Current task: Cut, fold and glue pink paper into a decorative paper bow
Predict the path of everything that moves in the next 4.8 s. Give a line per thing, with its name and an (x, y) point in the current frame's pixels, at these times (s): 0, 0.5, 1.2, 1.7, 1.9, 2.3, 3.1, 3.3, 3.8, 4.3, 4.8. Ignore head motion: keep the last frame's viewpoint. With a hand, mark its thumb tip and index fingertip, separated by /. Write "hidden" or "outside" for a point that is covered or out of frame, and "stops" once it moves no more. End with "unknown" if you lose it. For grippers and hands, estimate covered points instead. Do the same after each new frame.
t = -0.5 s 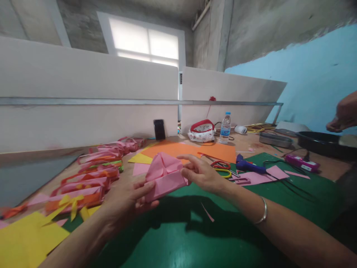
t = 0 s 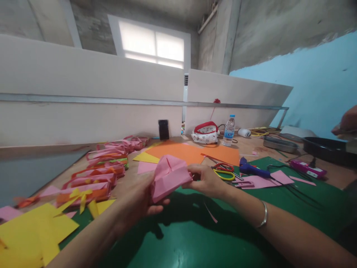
folded pink paper pouch: (170, 176) (171, 169) (170, 168) (171, 166) (171, 166) (172, 166) (174, 174) (174, 176) (174, 183) (174, 190) (175, 190)
left hand: (161, 173)/(167, 177) (165, 186)/(164, 170) (159, 184)/(163, 170) (161, 183)/(163, 169) (160, 183)/(163, 169) (162, 171)/(150, 157) (167, 178)/(168, 179) (168, 180)/(171, 178) (173, 183)/(175, 180) (171, 189)/(175, 181) (164, 199)/(173, 180)
right hand: (181, 188)/(178, 181) (181, 183)/(177, 174) (181, 190)/(175, 168) (181, 189)/(178, 171) (182, 190)/(178, 163) (184, 182)/(180, 169) (184, 175)/(184, 172) (185, 176)/(185, 175) (187, 183)/(183, 181) (191, 187)/(177, 182) (189, 187)/(178, 180)

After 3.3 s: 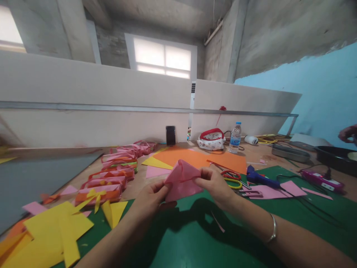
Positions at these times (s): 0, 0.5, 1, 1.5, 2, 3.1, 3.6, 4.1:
folded pink paper pouch: (182, 181) (183, 188) (182, 195) (183, 195) (180, 200) (188, 199) (185, 186) (186, 187)
left hand: (177, 185)/(179, 183) (182, 188)/(183, 185) (180, 194)/(183, 186) (172, 203)/(181, 185) (177, 193)/(183, 201) (187, 192)/(194, 195) (180, 186)/(186, 178) (183, 185)/(188, 181)
right hand: (193, 182)/(192, 180) (194, 189)/(190, 187) (198, 192)/(185, 187) (196, 193)/(186, 185) (192, 192)/(184, 188) (189, 185)/(187, 190) (192, 179)/(195, 179) (196, 172)/(203, 178)

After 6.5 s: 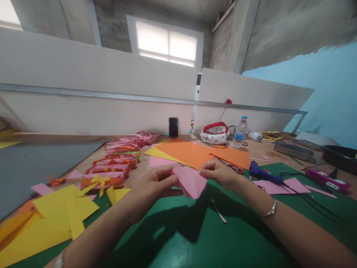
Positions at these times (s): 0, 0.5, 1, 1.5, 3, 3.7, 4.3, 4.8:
folded pink paper pouch: (190, 182) (194, 181) (189, 191) (189, 191) (188, 189) (192, 197) (193, 186) (191, 195)
left hand: (185, 176)/(191, 168) (189, 189)/(193, 178) (187, 180)/(191, 182) unknown
right hand: (199, 173)/(199, 177) (197, 169)/(204, 178) (196, 185)/(201, 189) (195, 182)/(190, 183) (200, 168)/(192, 162) (190, 184)/(194, 190) (200, 172)/(204, 176) (204, 210)/(187, 166)

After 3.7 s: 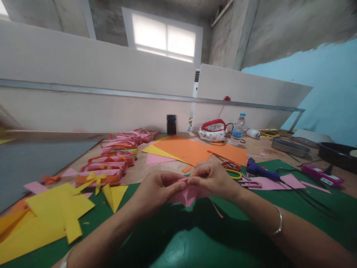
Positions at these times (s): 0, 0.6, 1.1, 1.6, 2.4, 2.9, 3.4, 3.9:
folded pink paper pouch: (188, 194) (189, 182) (188, 192) (183, 183) (184, 180) (178, 187) (164, 209) (173, 218)
left hand: (187, 183)/(190, 184) (180, 176)/(180, 180) (186, 182)/(187, 175) unknown
right hand: (187, 180)/(191, 187) (197, 168)/(201, 173) (201, 207)/(183, 163) (193, 184)/(181, 173) (189, 173)/(190, 182) (188, 185)/(193, 190) (181, 219)/(175, 218) (180, 203)/(182, 212)

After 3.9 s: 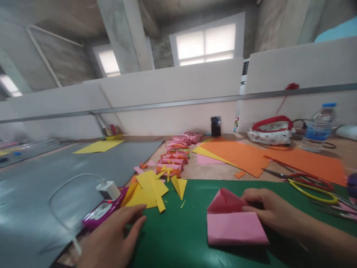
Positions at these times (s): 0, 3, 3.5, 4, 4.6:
folded pink paper pouch: (234, 221) (254, 228) stops
blue hot glue gun: (353, 184) (353, 184) outside outside outside
yellow paper strip: (158, 196) (272, 222) (240, 204) (254, 198) (259, 203)
right hand: (242, 208)/(244, 218) (286, 225)/(269, 187) (333, 181)/(325, 181) outside outside

